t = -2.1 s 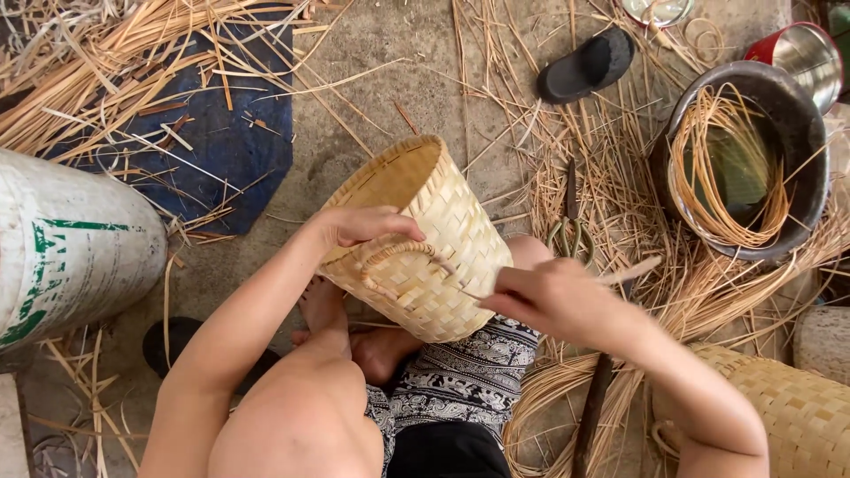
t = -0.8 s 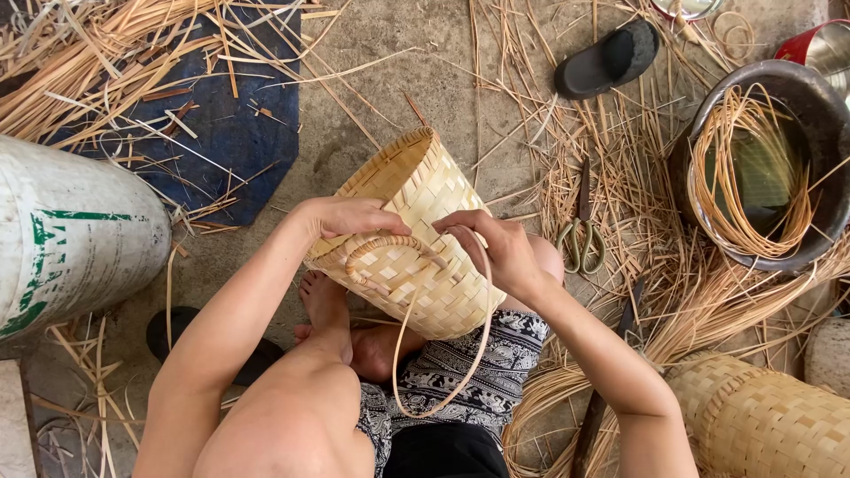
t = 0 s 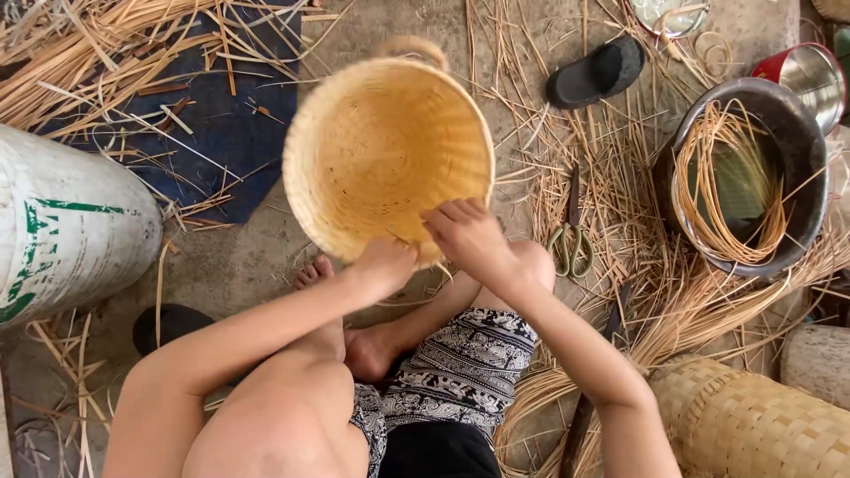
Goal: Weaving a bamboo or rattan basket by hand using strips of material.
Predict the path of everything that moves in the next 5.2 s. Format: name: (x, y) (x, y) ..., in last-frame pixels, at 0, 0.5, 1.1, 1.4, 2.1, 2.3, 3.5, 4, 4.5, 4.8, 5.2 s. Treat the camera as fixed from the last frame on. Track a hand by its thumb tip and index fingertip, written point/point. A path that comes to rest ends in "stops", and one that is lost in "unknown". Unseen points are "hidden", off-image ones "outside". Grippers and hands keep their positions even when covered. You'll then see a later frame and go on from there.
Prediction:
woven bamboo basket with handles: (389, 157) (415, 188) (406, 190) (405, 191) (440, 181) (441, 184) (355, 122) (357, 130) (417, 180) (395, 170) (361, 154)
thin rattan binding strip: (442, 270) (405, 187) (518, 64) (429, 248) (416, 261) (419, 262) (380, 254) (462, 249) (399, 232) (390, 237) (371, 282)
left hand: (413, 262)/(409, 255) (407, 286)/(407, 274) (409, 281)/(412, 261) (405, 284)/(410, 262) (407, 282)/(412, 264) (407, 282)/(414, 263) (402, 195)/(382, 199) (396, 248)/(385, 245) (393, 275)/(400, 256) (404, 273)/(403, 256) (397, 214)/(378, 228)
right hand: (432, 229)/(433, 218) (409, 212)/(412, 213) (477, 155)/(467, 141) (452, 254)/(458, 252) (444, 278)/(447, 278) (445, 267)/(449, 270) (422, 222)/(435, 212) (506, 268)/(508, 248) (412, 249)/(421, 245) (378, 229)/(395, 231) (444, 209)/(448, 183)

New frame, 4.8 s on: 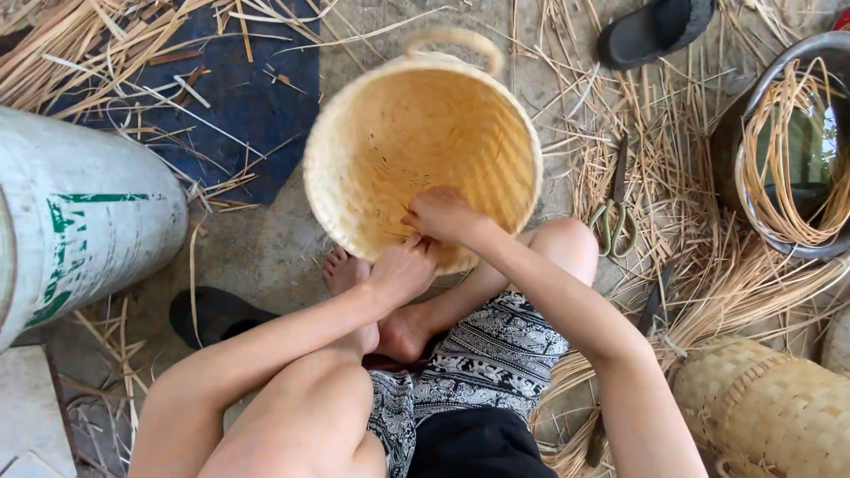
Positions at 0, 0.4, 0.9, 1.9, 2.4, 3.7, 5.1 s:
woven bamboo basket with handles: (422, 157) (387, 145) (472, 243) (435, 141) (480, 174) (416, 140) (492, 251)
thin rattan binding strip: (416, 228) (396, 282) (486, 275) (419, 185) (444, 201) (494, 227) (541, 387)
left hand: (429, 267)/(429, 248) (425, 211)/(404, 225) (439, 245)/(447, 243) (445, 257)/(436, 242) (431, 270)/(437, 254) (441, 211)/(433, 214) (471, 262)/(475, 262)
right hand: (403, 220)/(420, 221) (480, 217)/(485, 188) (498, 287)/(499, 265) (453, 230)/(457, 218) (453, 244)/(455, 239) (501, 221)/(509, 205) (506, 308)/(492, 314)

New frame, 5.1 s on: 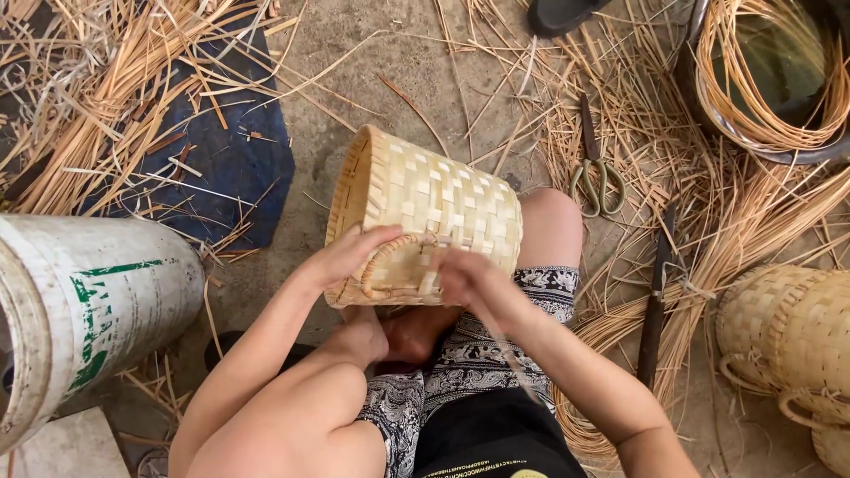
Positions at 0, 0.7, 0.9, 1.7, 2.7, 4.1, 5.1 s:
woven bamboo basket with handles: (422, 219) (423, 223) (424, 220) (374, 210) (372, 216) (399, 155) (363, 168)
thin rattan binding strip: (494, 332) (519, 332) (433, 274) hidden (406, 382) (424, 109) (391, 181)
left hand: (400, 231)/(415, 234) (401, 231)/(411, 241) (402, 232)/(412, 243) (347, 219)/(361, 219) (366, 238)/(380, 235) (392, 251)/(390, 234) (391, 276)/(369, 236)
right hand: (444, 266)/(434, 275) (454, 253)/(434, 255) (447, 285)/(422, 285) unknown

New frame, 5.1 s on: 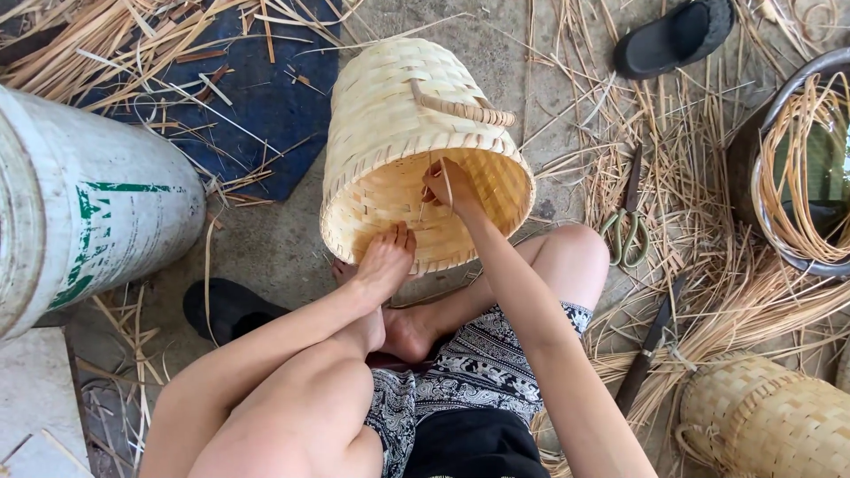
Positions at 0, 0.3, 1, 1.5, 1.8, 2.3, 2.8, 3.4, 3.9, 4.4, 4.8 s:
thin rattan binding strip: (441, 175) (443, 182) (446, 180) (430, 183) (427, 178) (426, 180) (431, 182) (425, 186) (396, 205) (413, 207) (444, 180)
left hand: (416, 275)/(407, 228) (414, 278)/(407, 231) (410, 269)/(415, 226) (399, 261)/(391, 229) (401, 266)/(389, 234) (401, 270)/(389, 237) (401, 272)/(388, 242) (400, 270)/(399, 228) (401, 271)/(402, 227) (410, 271)/(414, 218) (419, 280)/(414, 224)
right hand: (423, 178)/(427, 179) (424, 191)/(427, 191) (454, 198)/(456, 198) (422, 240)/(422, 233) (420, 237)/(422, 229) (422, 237)/(418, 227) (423, 239)/(421, 229) (427, 244)/(423, 236) (389, 186)/(401, 181) (405, 194)/(417, 194) (428, 220)/(435, 214)

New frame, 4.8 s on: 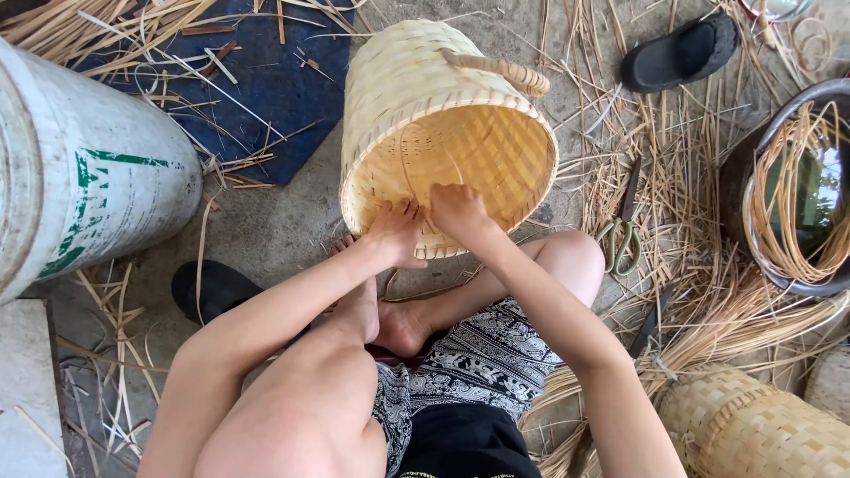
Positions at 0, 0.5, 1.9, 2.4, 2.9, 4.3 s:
woven bamboo basket with handles: (446, 139) (443, 137) (423, 137) (451, 127) (465, 127) (445, 125)
thin rattan binding strip: (452, 166) (425, 190) (441, 187) (467, 164) (475, 161) (456, 256)
left hand: (422, 265)/(419, 209) (427, 268)/(419, 203) (435, 264)/(431, 205) (444, 256)/(431, 205) (450, 259)/(434, 210) (434, 248)/(436, 194)
right hand: (433, 206)/(440, 200) (429, 226)/(439, 225) (455, 247)/(470, 238) (449, 216)/(457, 215) (446, 217)/(458, 215) (449, 169)/(454, 193)

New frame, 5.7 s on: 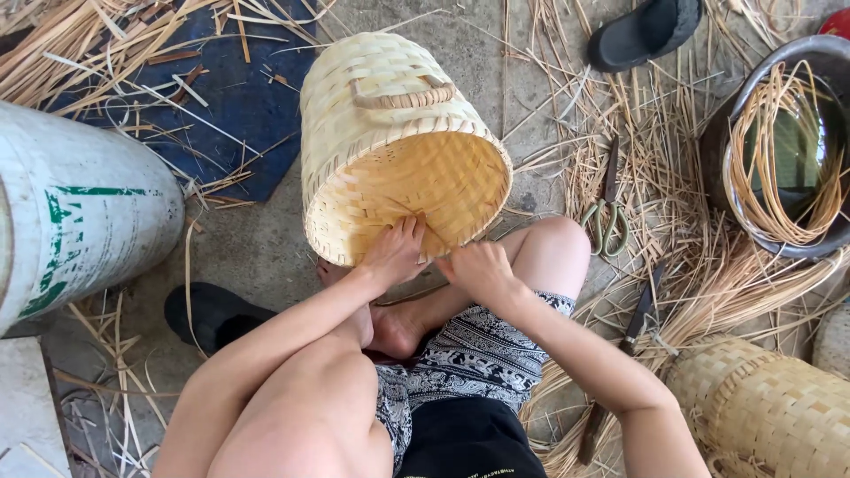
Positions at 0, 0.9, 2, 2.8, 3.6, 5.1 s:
woven bamboo basket with handles: (401, 151) (412, 142) (416, 95) (430, 93) (416, 176) (408, 106)
thin rattan binding strip: (433, 236) (455, 316) (305, 81) (340, 56) outside (662, 99)
large metal scissors: (607, 203) (607, 203) (578, 238) (518, 201) (599, 252) hidden
left hand: (427, 259)/(413, 230) (435, 258)/(426, 211) (419, 181)/(393, 200) (424, 169)/(401, 178) (445, 48)/(420, 67) (331, 71)/(329, 75)
right hand: (433, 254)/(454, 254) (477, 419)/(495, 422) (586, 257)/(608, 239) (551, 207)/(566, 188) (607, 237)/(615, 236) (607, 201)/(586, 191)

